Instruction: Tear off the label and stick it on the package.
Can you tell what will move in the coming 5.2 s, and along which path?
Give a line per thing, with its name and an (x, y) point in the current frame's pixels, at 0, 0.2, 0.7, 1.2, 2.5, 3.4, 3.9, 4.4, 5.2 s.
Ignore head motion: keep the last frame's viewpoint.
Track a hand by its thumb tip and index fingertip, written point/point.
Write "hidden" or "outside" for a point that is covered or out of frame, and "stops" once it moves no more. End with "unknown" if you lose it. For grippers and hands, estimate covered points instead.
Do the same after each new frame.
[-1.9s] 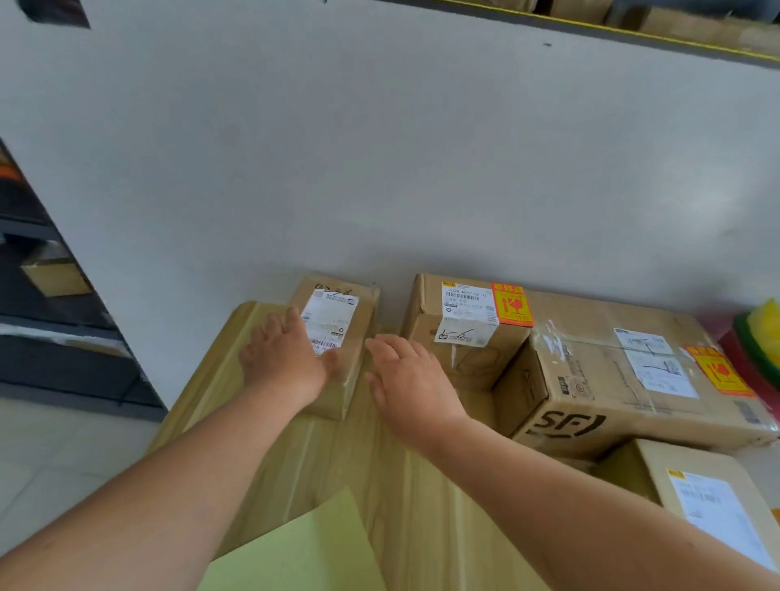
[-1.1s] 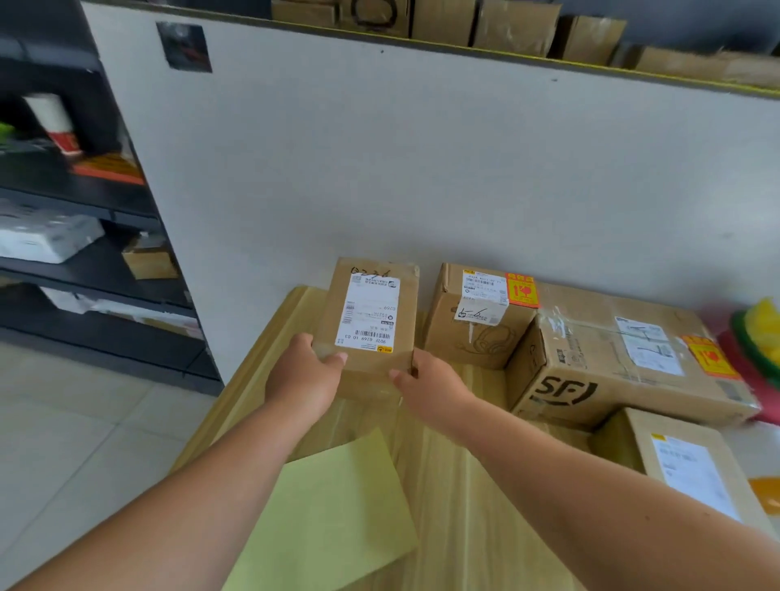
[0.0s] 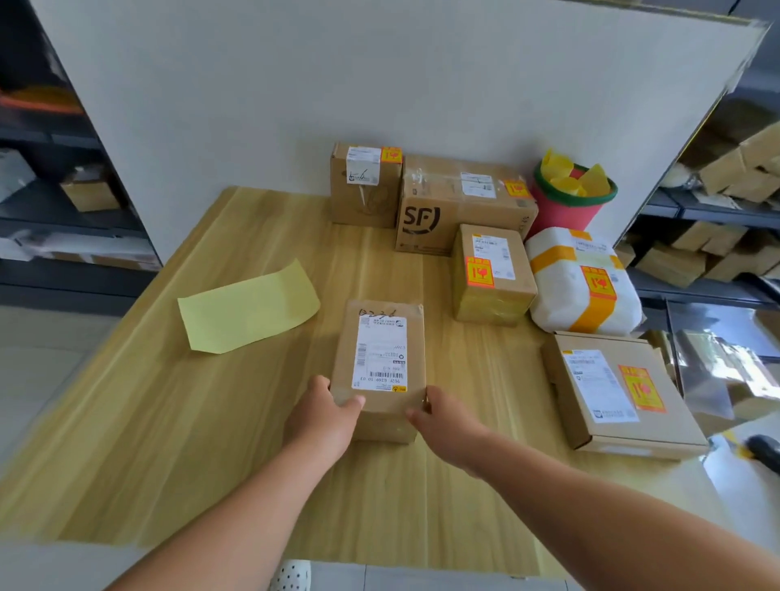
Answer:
small cardboard box with white shipping label: (381, 363) (369, 349) (366, 344) (372, 313) (366, 302) stops
yellow sticker backing sheet: (249, 310) (249, 310) (249, 310) (249, 310) (249, 310) (229, 281) (237, 224) (292, 167) (333, 162)
left hand: (356, 393)/(334, 388) (348, 374)/(337, 402) (350, 329)/(326, 292) (343, 294)/(328, 282) (261, 277)/(244, 265) (205, 254)/(202, 257) (183, 137)/(183, 175) (221, 140)/(216, 129) (317, 155)/(318, 163)
right hand: (410, 407)/(415, 411) (441, 363)/(453, 353) (361, 400)/(434, 340) (408, 334)/(435, 319) (319, 262)/(332, 237) (227, 275)/(229, 274) (273, 157)/(259, 157) (357, 50)/(361, 60) (377, 151)/(383, 134)

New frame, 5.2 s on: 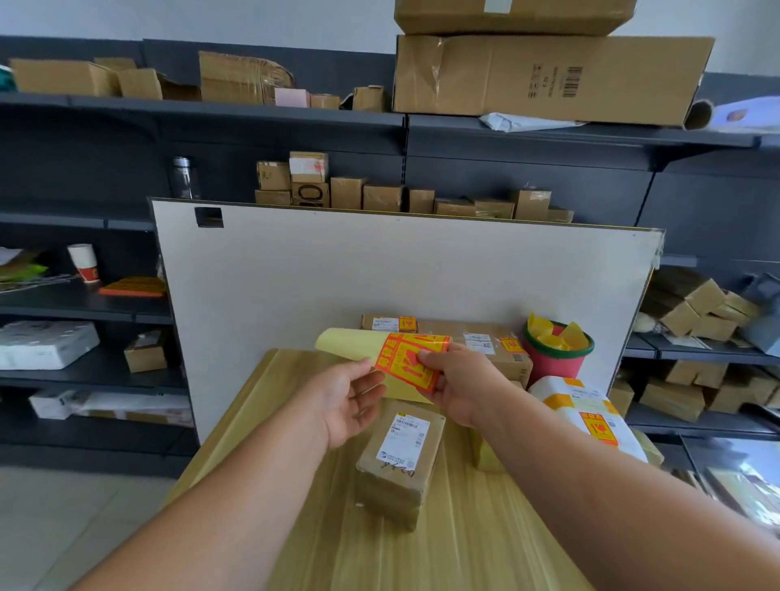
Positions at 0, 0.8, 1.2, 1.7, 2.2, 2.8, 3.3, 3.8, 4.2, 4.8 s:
yellow sticker backing sheet: (380, 359) (325, 420) (312, 372) (319, 391) (318, 408) (273, 476) stops
red and yellow fragile sticker: hidden hidden hidden (386, 398) (357, 388) (359, 401) (346, 394) (356, 408) (383, 406) (430, 421)
left hand: (378, 366)/(381, 373) (376, 368)/(387, 366) (383, 367)/(382, 375) (357, 384)/(359, 389) (293, 409)/(297, 407) (283, 444)/(290, 443) (349, 405)/(344, 399) (346, 403)/(352, 404) (373, 399)/(377, 400) (373, 419)/(369, 410)
right hand: (413, 358)/(416, 347) (389, 369)/(384, 367) (384, 366)/(383, 373) (384, 377)/(378, 382) (380, 380)/(373, 383) (375, 393)/(371, 399) (360, 394)/(356, 397) (371, 393)/(369, 399) (396, 412)/(396, 412) (444, 429)/(441, 429)

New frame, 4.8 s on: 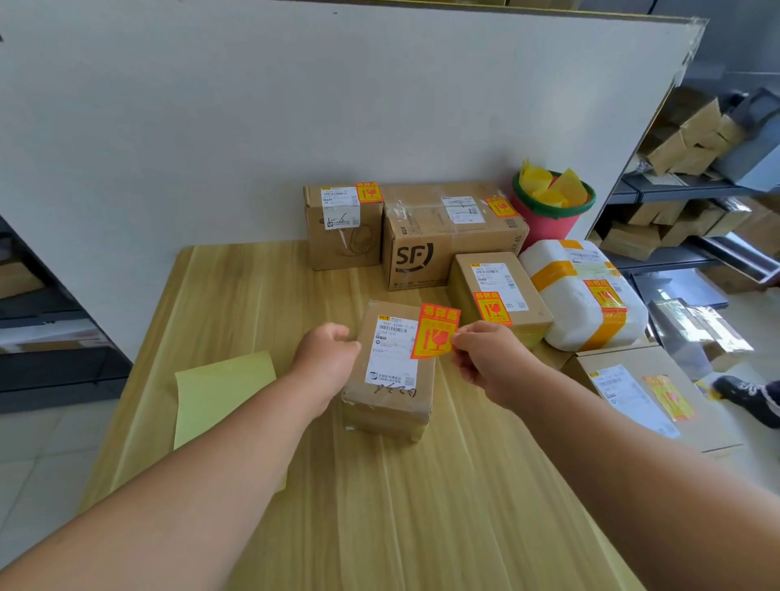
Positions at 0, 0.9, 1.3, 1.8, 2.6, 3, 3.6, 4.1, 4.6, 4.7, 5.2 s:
small cardboard box with white shipping label: (392, 368) (392, 368) (392, 368) (392, 368) (392, 368) (392, 368) (404, 362) (348, 312) (271, 263) (272, 259) (284, 251)
red and yellow fragile sticker: (435, 331) (384, 379) (380, 382) (382, 388) (382, 389) (381, 387) (382, 384) (322, 332) (247, 270) (248, 265) (257, 250)
left hand: (357, 343)/(347, 327) (363, 385)/(364, 362) (361, 389)/(362, 366) (367, 390)/(374, 374) (377, 388)/(378, 372) (382, 400)/(378, 361) (388, 407)/(371, 381) (328, 351)/(317, 341) (254, 284)/(252, 273) (255, 278)/(252, 267) (259, 260)/(243, 244)
right hand: (455, 340)/(450, 339) (407, 381)/(400, 382) (402, 383)/(399, 380) (392, 385)/(403, 382) (387, 393)/(391, 385) (385, 407)/(394, 391) (395, 407)/(437, 346) (334, 354)/(370, 300) (262, 284)/(290, 243) (261, 278)/(289, 239) (298, 261)/(297, 242)

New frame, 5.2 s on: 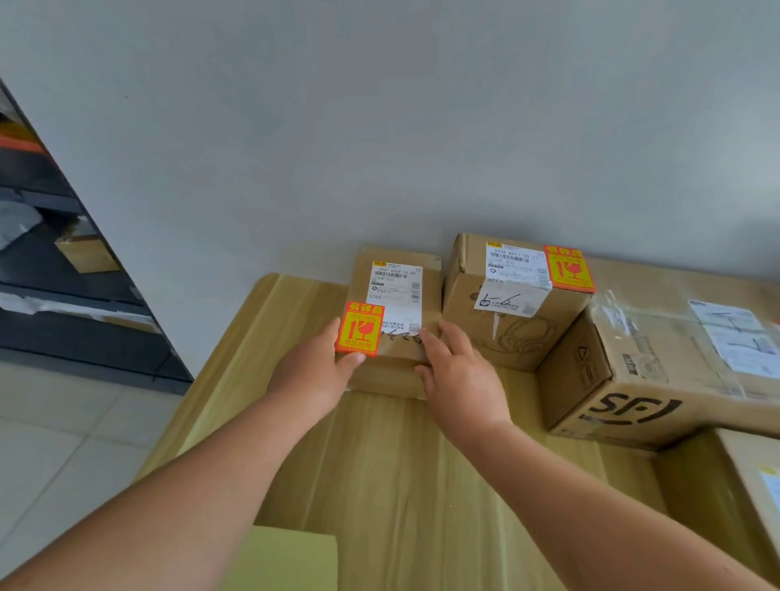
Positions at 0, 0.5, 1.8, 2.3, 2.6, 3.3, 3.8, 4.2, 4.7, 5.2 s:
flat cardboard mailer box: outside outside outside outside outside outside (507, 512) (487, 485) (494, 500) (492, 501)
left hand: (360, 346)/(342, 309) (384, 375)/(349, 313) outside outside unknown
right hand: (420, 363)/(423, 325) (437, 389)/(448, 339) outside outside unknown

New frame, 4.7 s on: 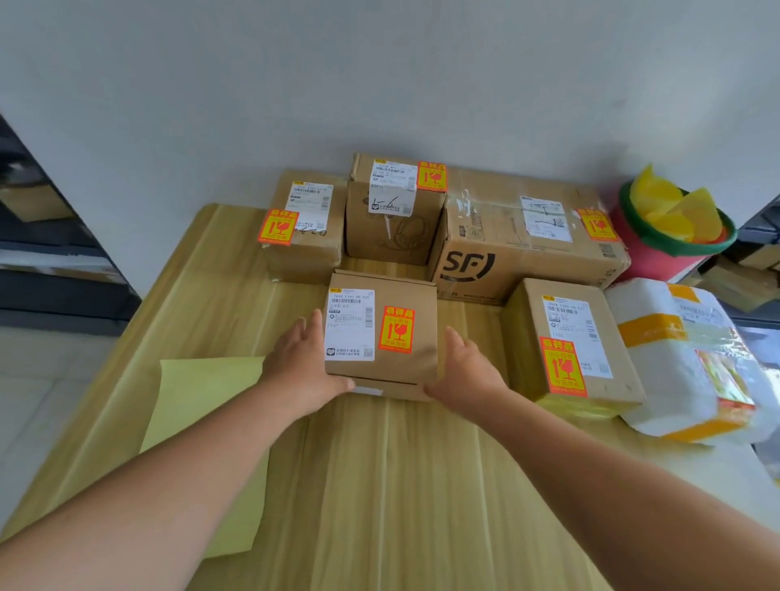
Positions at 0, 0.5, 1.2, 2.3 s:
yellow sticker backing sheet: (205, 445) (205, 445) (222, 448) outside
left hand: (356, 379)/(312, 302) (238, 453)/(190, 395) (158, 470)/(160, 489) (744, 518)/(728, 473)
right hand: (424, 385)/(447, 322) (287, 443)/(291, 395) (283, 493)/(269, 436) outside

